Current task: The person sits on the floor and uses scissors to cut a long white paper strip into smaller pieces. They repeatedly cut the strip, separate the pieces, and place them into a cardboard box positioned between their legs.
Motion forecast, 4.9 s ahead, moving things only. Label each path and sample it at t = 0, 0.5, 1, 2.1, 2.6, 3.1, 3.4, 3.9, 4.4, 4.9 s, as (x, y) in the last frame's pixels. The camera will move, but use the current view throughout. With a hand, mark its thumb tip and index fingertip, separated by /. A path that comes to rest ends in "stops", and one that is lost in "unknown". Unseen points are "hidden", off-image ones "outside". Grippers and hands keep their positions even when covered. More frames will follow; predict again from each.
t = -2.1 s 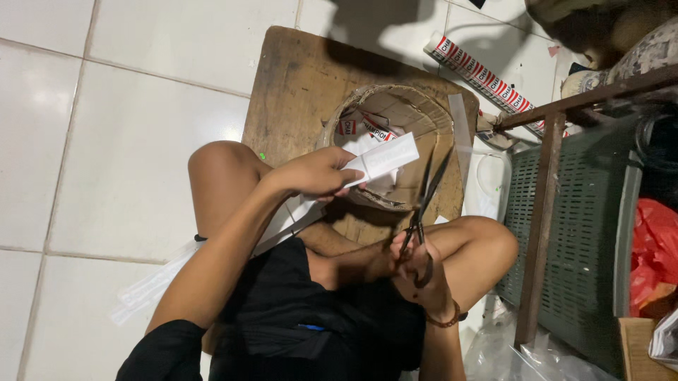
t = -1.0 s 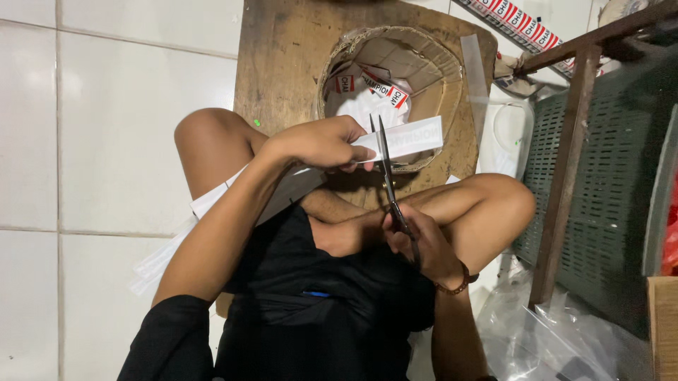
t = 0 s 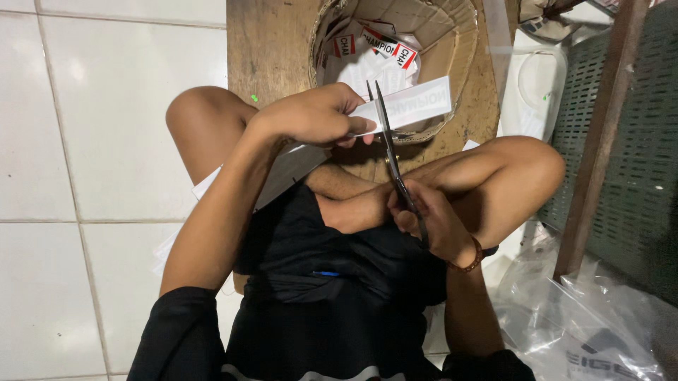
large black scissors: (392, 162) (393, 162) (394, 162) (390, 159) (391, 160) (410, 122) (444, 105) (428, 166) (390, 164) (387, 160)
white paper label strip: (362, 120) (363, 119) (362, 119) (361, 114) (343, 122) (308, 165) (320, 169) (336, 115) (351, 114) (347, 117)
left hand: (373, 126)/(360, 146) (372, 126)/(362, 147) (372, 126)/(362, 145) (369, 121)/(364, 140) (368, 123)/(362, 140) (377, 161)/(370, 179) (370, 182)/(350, 198) (363, 115)/(348, 139) (373, 120)/(365, 138) (369, 122)/(366, 139)
right hand: (392, 212)/(390, 210) (395, 213)/(392, 213) (399, 217)/(391, 213) (390, 206)/(398, 218) (393, 207)/(401, 215) (404, 169)/(397, 177) (414, 149)/(415, 174) (426, 193)/(401, 197) (394, 211)/(382, 212) (392, 203)/(383, 210)

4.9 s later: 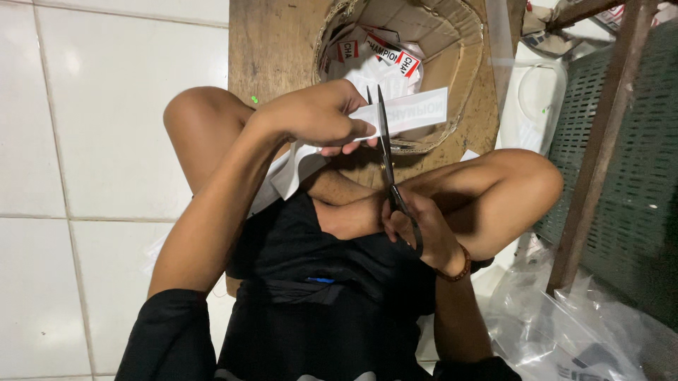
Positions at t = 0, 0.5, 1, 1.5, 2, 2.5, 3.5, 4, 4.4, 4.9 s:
large black scissors: (388, 169) (387, 167) (388, 167) (400, 156) (416, 122) (468, 108) (384, 174) (384, 169) stops
white paper label strip: (350, 125) (349, 124) (314, 143) (314, 146) (317, 179) (357, 155) (364, 119) (363, 119) (363, 117) (353, 122)
left hand: (372, 131)/(368, 148) (368, 131)/(367, 147) (368, 132)/(365, 147) (373, 137)/(368, 155) (382, 194)/(348, 205) (357, 169)/(348, 181) (367, 127)/(359, 147) stops
right hand: (392, 213)/(382, 219) (385, 209)/(390, 226) (385, 209)/(389, 222) (389, 195)/(392, 212) (384, 169)/(388, 179) (429, 154)/(434, 165) (384, 220)/(371, 226) (381, 211)/(374, 223) (378, 211)/(382, 231) (379, 206)/(385, 224)

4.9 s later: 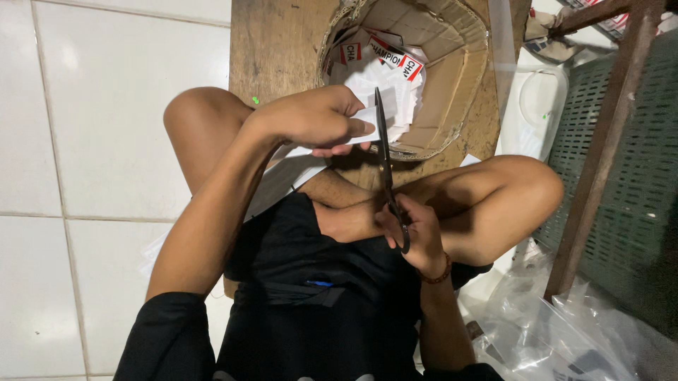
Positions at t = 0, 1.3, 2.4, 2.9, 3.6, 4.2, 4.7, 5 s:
large black scissors: (387, 169) (423, 186) (390, 179) (388, 178) (388, 177) (410, 170) (408, 165) (409, 164)
white paper label strip: (355, 127) (391, 119) (390, 126) (389, 124) (363, 128) (364, 38) stops
left hand: (369, 130)/(362, 150) (379, 135)/(366, 157) (376, 142)/(372, 158) (379, 143)/(371, 160) (377, 145)/(369, 162) (311, 69)/(315, 70) (303, 173)/(288, 152) (299, 161)/(296, 158)
right hand: (379, 210)/(385, 228) (426, 223)/(393, 212) (381, 225)/(387, 236) (378, 220)/(384, 237) (379, 216)/(386, 233) (396, 207)/(401, 220) (395, 201)/(399, 209) (388, 199)/(395, 206)

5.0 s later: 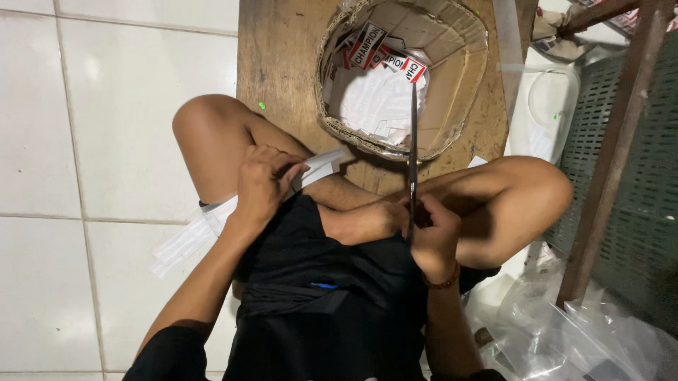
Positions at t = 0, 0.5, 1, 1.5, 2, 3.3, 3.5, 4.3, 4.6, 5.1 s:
large black scissors: (413, 166) (434, 141) (385, 82) stops
white paper label strip: (254, 201) (265, 188) (255, 196) (263, 213) (276, 222) (294, 239) (297, 242) (296, 242) (299, 240) (304, 243)
left hand: (304, 165)/(301, 161) (291, 157)/(292, 153) (288, 162)/(288, 159) (299, 186)/(296, 181) (315, 208)/(317, 205) (331, 213)/(335, 194) (333, 214)/(337, 196) (335, 224)/(340, 206) (339, 232)/(340, 215) (338, 236)/(342, 250)
right hand: (392, 201)/(400, 208) (419, 188)/(437, 182) (396, 143)/(410, 116) (336, 194)/(349, 170) (352, 182)/(359, 175) (373, 188)/(378, 185) (372, 186)/(376, 184) (373, 188)/(382, 185) (375, 186)/(393, 169) (389, 178)/(407, 165)

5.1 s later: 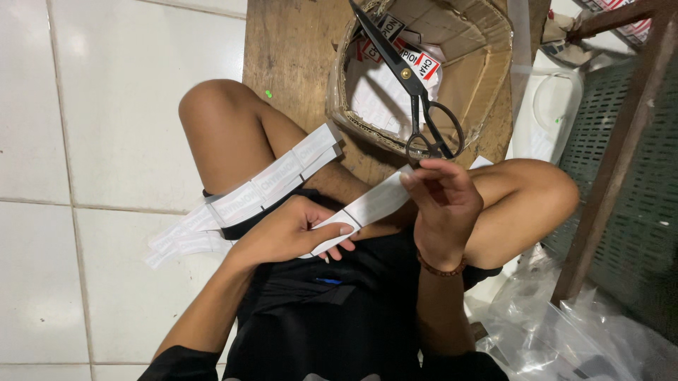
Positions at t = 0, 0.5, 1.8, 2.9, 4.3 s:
large black scissors: (409, 76) (409, 76) (409, 76) (513, 158) (409, 179)
white paper label strip: (318, 238) (317, 238) (322, 235) (338, 149) (342, 141)
left hand: (353, 232)/(356, 246) (349, 237)/(351, 251) (353, 221)/(345, 256) (372, 130)/(357, 168) (395, 135)/(381, 158)
right hand: (404, 174)/(423, 162) (399, 166)/(418, 158) (420, 160)/(435, 154) (504, 191)/(474, 177) (411, 236)/(396, 218)

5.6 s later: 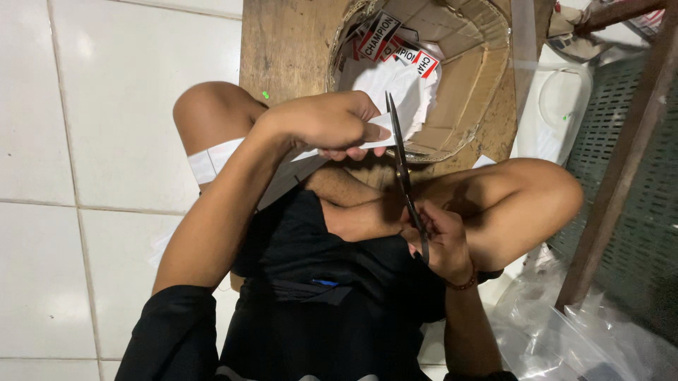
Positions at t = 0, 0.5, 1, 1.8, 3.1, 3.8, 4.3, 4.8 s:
large black scissors: (403, 174) (404, 172) (424, 142) (456, 165) (402, 179) (404, 177) (412, 173) (424, 153)
white paper label strip: (297, 150) (297, 152) (301, 192) (314, 143) (328, 147) (327, 147) (299, 157) (300, 197)
left hand: (387, 132)/(378, 156) (388, 133)/(377, 157) (380, 214)/(372, 227) (362, 133)/(340, 158) (378, 141)/(371, 164) (378, 141)/(370, 163) (378, 142)/(371, 166) (382, 214)/(360, 229)
right hand: (400, 227)/(402, 227) (398, 219)/(400, 226) (397, 188)/(400, 193) (453, 216)/(416, 203) (396, 237)/(386, 219) (388, 225)/(392, 230) (396, 212)/(413, 244) (396, 194)/(401, 205)

